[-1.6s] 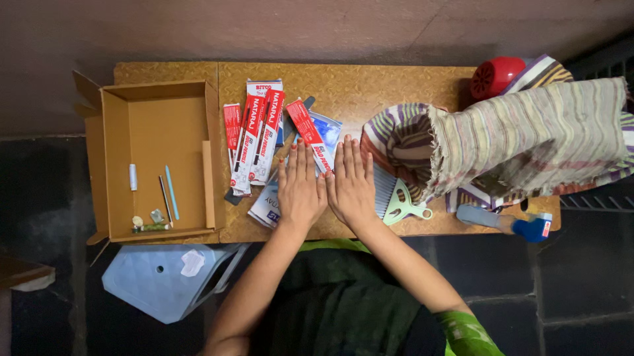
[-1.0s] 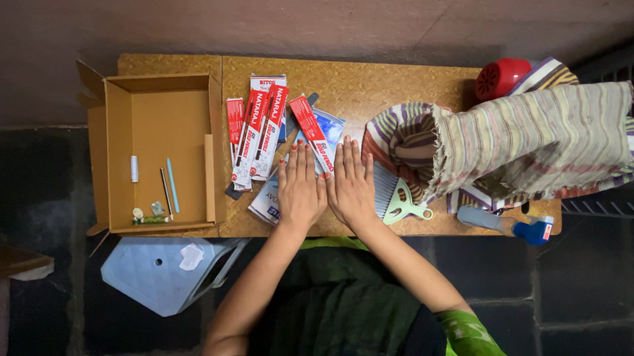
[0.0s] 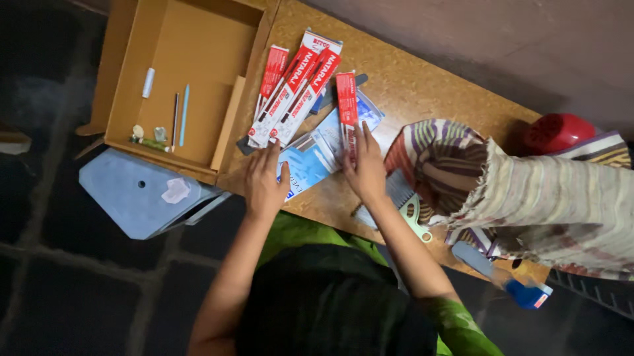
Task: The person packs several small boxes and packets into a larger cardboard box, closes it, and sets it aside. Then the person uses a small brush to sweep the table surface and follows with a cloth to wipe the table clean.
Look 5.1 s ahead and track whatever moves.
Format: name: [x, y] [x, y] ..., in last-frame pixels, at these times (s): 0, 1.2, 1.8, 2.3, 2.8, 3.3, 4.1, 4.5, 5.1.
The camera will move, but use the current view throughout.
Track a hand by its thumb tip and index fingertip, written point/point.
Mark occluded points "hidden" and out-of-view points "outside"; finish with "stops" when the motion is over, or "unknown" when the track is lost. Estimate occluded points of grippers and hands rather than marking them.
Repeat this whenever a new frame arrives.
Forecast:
red and white Nataraj pencil box: [348, 116] [305, 117] [160, 110] [145, 79] [118, 77] stops
red and white Nataraj pencil box: [306, 98] [306, 98] [306, 98] [306, 98] [296, 115] [180, 86] [151, 83] [147, 84] [132, 86]
red and white Nataraj pencil box: [283, 96] [283, 96] [283, 96] [283, 96] [283, 96] [283, 96] [255, 113] [253, 114] [179, 108]
left hand: [285, 162]/[275, 139] [273, 158]/[276, 138] [186, 131]/[182, 102] [179, 110]/[166, 85] [230, 128]/[224, 107] [203, 144]/[169, 102] [178, 124]/[153, 98] [177, 126]/[158, 104] [191, 153]/[172, 114]
right hand: [346, 152]/[359, 124] [312, 134]/[329, 110] [187, 119]/[191, 111] [265, 131]/[278, 115] [287, 125]/[315, 108] [193, 125]/[199, 92] [246, 129]/[273, 110] [244, 137]/[273, 121] [195, 139]/[211, 112]

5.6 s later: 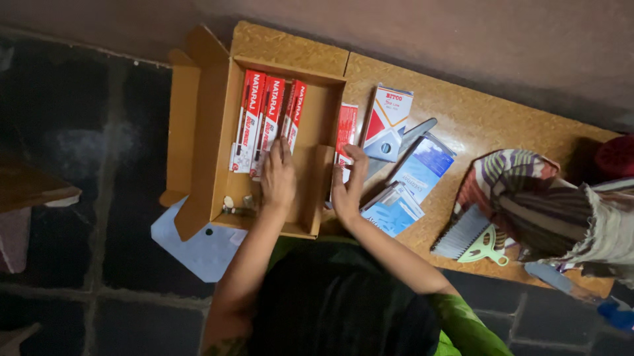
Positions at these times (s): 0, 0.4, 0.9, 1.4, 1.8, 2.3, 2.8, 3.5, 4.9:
red and white Nataraj pencil box: [346, 144] [348, 147] [323, 148] [309, 130] [306, 130] [307, 137] stops
red, white and blue Bitco box: [387, 124] [387, 124] [387, 124] [387, 124] [388, 120] [291, 135] [273, 91] stops
blue DOMS Everyday packet: [390, 212] [390, 212] [390, 212] [390, 212] [390, 212] [390, 212] [390, 212] [400, 221] [259, 125]
left hand: [284, 163]/[281, 139] [298, 148]/[284, 129] [313, 164]/[313, 150] [300, 155]/[300, 131] [307, 155]/[306, 142] [290, 140]/[278, 121] [288, 141]/[278, 134] [377, 219]/[373, 200] [370, 204]/[363, 182]
right hand: [338, 165]/[345, 150] [336, 177]/[361, 145] [315, 173]/[328, 142] [347, 157]/[369, 131] [355, 146]/[400, 122] [297, 178]/[314, 139] [361, 193]/[376, 177] [394, 232]/[403, 225] [380, 214]/[396, 209]

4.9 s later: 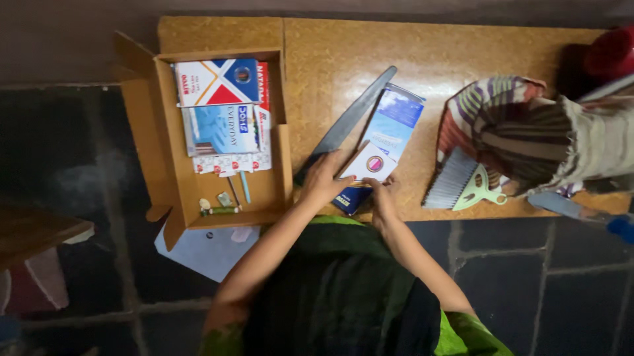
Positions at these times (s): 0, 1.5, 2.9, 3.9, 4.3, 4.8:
brown cardboard Jio box: [224, 140] [224, 140] [205, 138] [216, 132] [203, 143] [189, 153]
white and navy box: [363, 177] [176, 179] stops
blue DOMS Everyday packet: [393, 124] [223, 184] [212, 194] stops
long dark grey curved ruler: [345, 123] [345, 123] [324, 126] [207, 191] [213, 151] [179, 169]
left hand: [352, 175]/[339, 153] [210, 205]/[198, 193] [124, 238]/[127, 214] [130, 227]/[149, 199] [129, 225]/[129, 215] [144, 216]/[117, 222]
right hand: [368, 181]/[385, 171] [256, 228]/[228, 174] [283, 160]/[284, 134] [242, 197]/[223, 201] [264, 174]/[237, 164] [236, 173]/[205, 157]

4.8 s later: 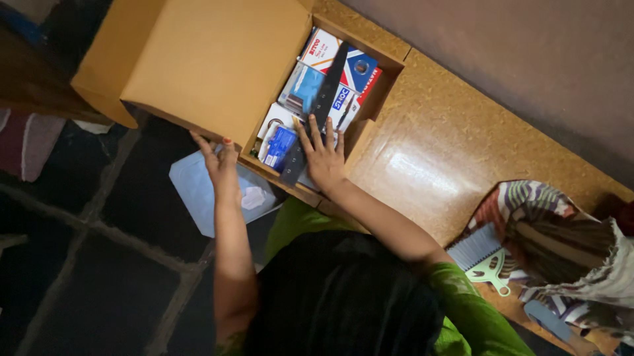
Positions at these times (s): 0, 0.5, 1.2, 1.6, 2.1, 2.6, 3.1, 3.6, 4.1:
brown cardboard Jio box: [317, 109] [317, 110] [316, 109] [321, 104] [326, 99] [325, 105] [330, 90] [325, 99] [328, 106]
long dark grey curved ruler: [317, 114] [308, 116] [323, 126] [369, 101] stops
left hand: [228, 140]/[194, 132] [243, 141]/[193, 131] [249, 148]/[198, 135] [275, 153]/[246, 135] [283, 152]/[253, 141] [242, 86]/[225, 63] [244, 77]/[244, 71] [247, 71]/[240, 51] [185, 119]/[218, 103]
right hand: [314, 152]/[302, 124] [290, 177]/[277, 163] [290, 139]/[283, 120] [360, 118]/[344, 106] [386, 60]/[390, 49] [412, 118]/[415, 114] [409, 89]/[410, 82] [400, 101]/[403, 93] [432, 122]/[423, 110]

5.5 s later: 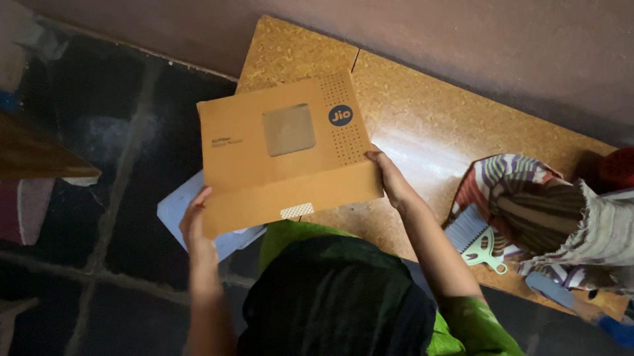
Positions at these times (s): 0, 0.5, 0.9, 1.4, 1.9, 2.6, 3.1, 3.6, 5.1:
brown cardboard Jio box: [287, 150] [291, 150] [288, 139] [287, 130] [284, 134] [291, 140] [286, 135] [280, 125] [279, 151]
left hand: [196, 204]/[208, 192] [206, 206]/[209, 207] [185, 215]/[205, 207] [195, 152]/[191, 136] [166, 135]/[159, 112] [223, 187]/[216, 178] [203, 176]/[203, 169] [127, 148]/[147, 123] [211, 195]/[202, 178]
right hand: [371, 154]/[359, 151] [377, 162]/[370, 163] [388, 151]/[377, 146] [369, 123]/[364, 115] [347, 102]/[353, 89] [374, 147]/[367, 136] [343, 104]/[342, 80] [329, 102]/[326, 81] [358, 117]/[350, 110]

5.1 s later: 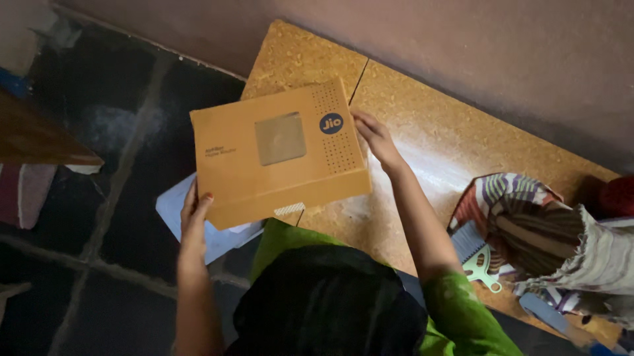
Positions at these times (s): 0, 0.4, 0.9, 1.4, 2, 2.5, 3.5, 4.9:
brown cardboard Jio box: [279, 153] [250, 169] [235, 178] [239, 175] [244, 176] [243, 172] [246, 176] [290, 180]
left hand: [209, 196]/[201, 177] [181, 185]/[179, 174] [312, 131]/[297, 104] [316, 130]/[309, 108] [311, 126]/[306, 114] [311, 120]/[313, 108] [318, 124]/[316, 107] [227, 214]/[231, 207]
right hand: [361, 122]/[353, 114] [316, 169]/[322, 146] [316, 167]/[319, 141] [318, 160]/[321, 138] [315, 162]/[323, 135] [322, 167]/[328, 142] [319, 175]/[326, 145] [365, 189]/[357, 188]

